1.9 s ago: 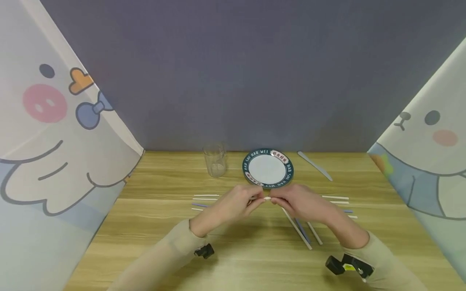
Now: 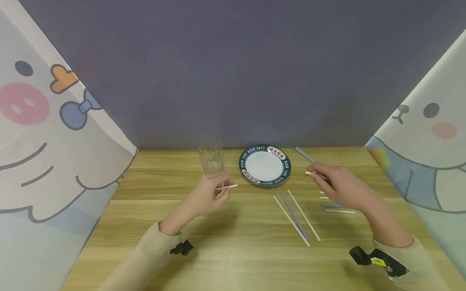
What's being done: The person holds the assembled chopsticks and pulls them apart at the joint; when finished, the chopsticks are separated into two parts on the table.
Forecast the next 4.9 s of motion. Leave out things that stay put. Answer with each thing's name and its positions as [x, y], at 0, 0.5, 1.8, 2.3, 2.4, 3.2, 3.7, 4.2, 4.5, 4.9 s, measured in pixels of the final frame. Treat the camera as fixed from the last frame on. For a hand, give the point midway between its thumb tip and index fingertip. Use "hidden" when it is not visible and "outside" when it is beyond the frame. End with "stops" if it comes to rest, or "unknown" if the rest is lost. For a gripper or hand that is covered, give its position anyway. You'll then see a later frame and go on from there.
white chopstick tip half: [226, 187] [205, 208] [202, 219] [194, 218] stops
white chopstick handle half: [317, 175] [338, 199] [341, 218] [341, 219] [347, 220] stops
white chopstick tip half: [282, 209] [282, 209] [282, 209] [282, 209] [282, 209] [282, 209] [284, 212] [279, 214] [269, 212] [255, 198]
white chopstick handle half: [301, 234] [301, 234] [301, 234] [301, 234] [301, 234] [301, 234] [301, 235] [301, 236] [294, 220] [278, 201]
left hand: [229, 192] [208, 213] [202, 222] [208, 215] [213, 212] [265, 209] [282, 217] [280, 219] [272, 218] [262, 204]
right hand: [312, 180] [338, 203] [342, 222] [342, 222] [341, 221] [303, 221] [291, 226] [290, 230] [287, 223] [271, 207]

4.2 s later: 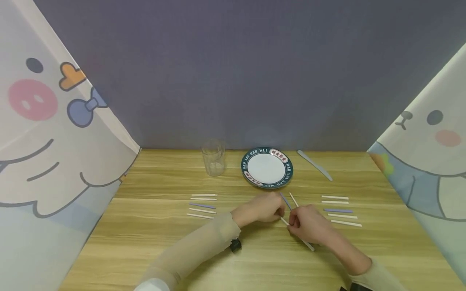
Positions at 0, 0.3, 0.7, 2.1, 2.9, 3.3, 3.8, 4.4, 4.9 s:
white chopstick tip half: [280, 217] [271, 214] [258, 200] [255, 196] [255, 197] [255, 199] [243, 191] [210, 201] [203, 218]
white chopstick handle half: [302, 238] [295, 223] [280, 203] [278, 196] [279, 197] [279, 199] [293, 186] [336, 191] [343, 215]
left hand: [282, 221] [274, 220] [264, 205] [262, 202] [262, 204] [262, 205] [247, 198] [213, 206] [205, 226]
right hand: [292, 233] [289, 225] [273, 209] [274, 203] [273, 204] [274, 206] [287, 192] [334, 194] [341, 220]

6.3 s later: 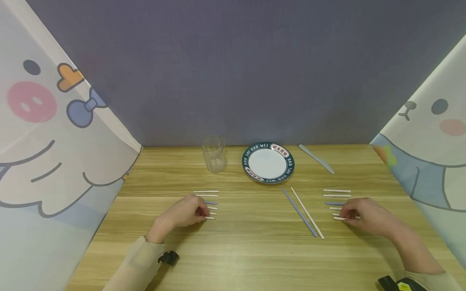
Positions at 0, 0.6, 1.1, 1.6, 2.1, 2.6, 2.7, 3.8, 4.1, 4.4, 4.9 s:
blue chopstick tip half: [291, 200] [291, 200] [291, 200] [291, 201] [291, 206] [277, 200] [273, 199] [257, 198] [256, 199] [246, 201] [221, 196]
blue chopstick handle half: [308, 225] [308, 225] [308, 225] [308, 225] [309, 226] [302, 207] [298, 203] [281, 199] [281, 200] [288, 197] [323, 195]
left hand: [204, 223] [216, 218] [259, 206] [293, 204] [293, 211] [279, 204] [277, 203] [261, 203] [260, 203] [253, 205] [228, 201]
right hand: [347, 226] [344, 222] [316, 217] [305, 220] [303, 222] [293, 208] [290, 207] [275, 204] [276, 204] [285, 201] [321, 200]

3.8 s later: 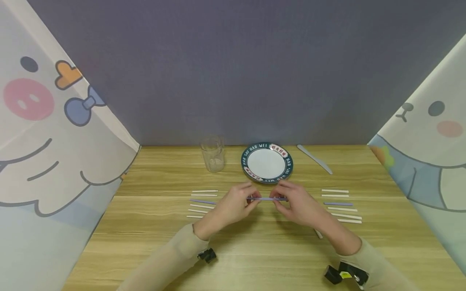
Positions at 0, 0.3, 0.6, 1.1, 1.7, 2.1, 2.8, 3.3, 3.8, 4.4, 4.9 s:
blue chopstick tip half: [256, 198] [256, 199] [246, 201] [220, 196] [201, 217] [201, 227] hidden hidden [192, 221] stops
blue chopstick handle half: [281, 199] [281, 200] [288, 197] [322, 195] [343, 209] [345, 222] [351, 227] stops
white chopstick tip half: [298, 200] [298, 200] [298, 200] [298, 200] [298, 200] [298, 200] [298, 200] [298, 200] [298, 201] [287, 204] [254, 201]
white chopstick handle half: [318, 233] [318, 233] [318, 233] [318, 233] [318, 233] [318, 233] [318, 233] [318, 233] [315, 228] [311, 215] [278, 206]
left hand: [260, 203] [259, 203] [252, 205] [227, 201] [204, 223] [203, 234] [212, 225] [267, 200] [301, 199] [287, 208] [258, 203]
right hand: [274, 204] [276, 204] [284, 201] [320, 200] [344, 215] [346, 228] [337, 223] [314, 210] [309, 217] [304, 216] [272, 203]

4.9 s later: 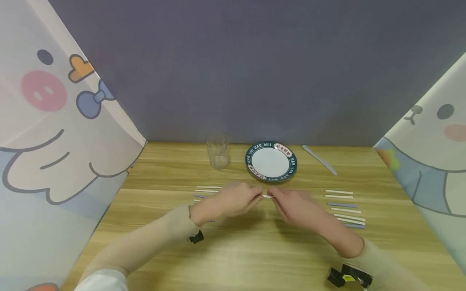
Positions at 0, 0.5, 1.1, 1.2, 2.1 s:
white chopstick tip half: [257, 196] [250, 195] [255, 191] [256, 193] [249, 190]
white chopstick handle half: [280, 199] [273, 197] [278, 192] [278, 195] [284, 188]
left hand: [261, 201] [256, 202] [262, 199] [261, 201] [249, 197]
right hand: [274, 201] [266, 201] [271, 198] [272, 200] [278, 190]

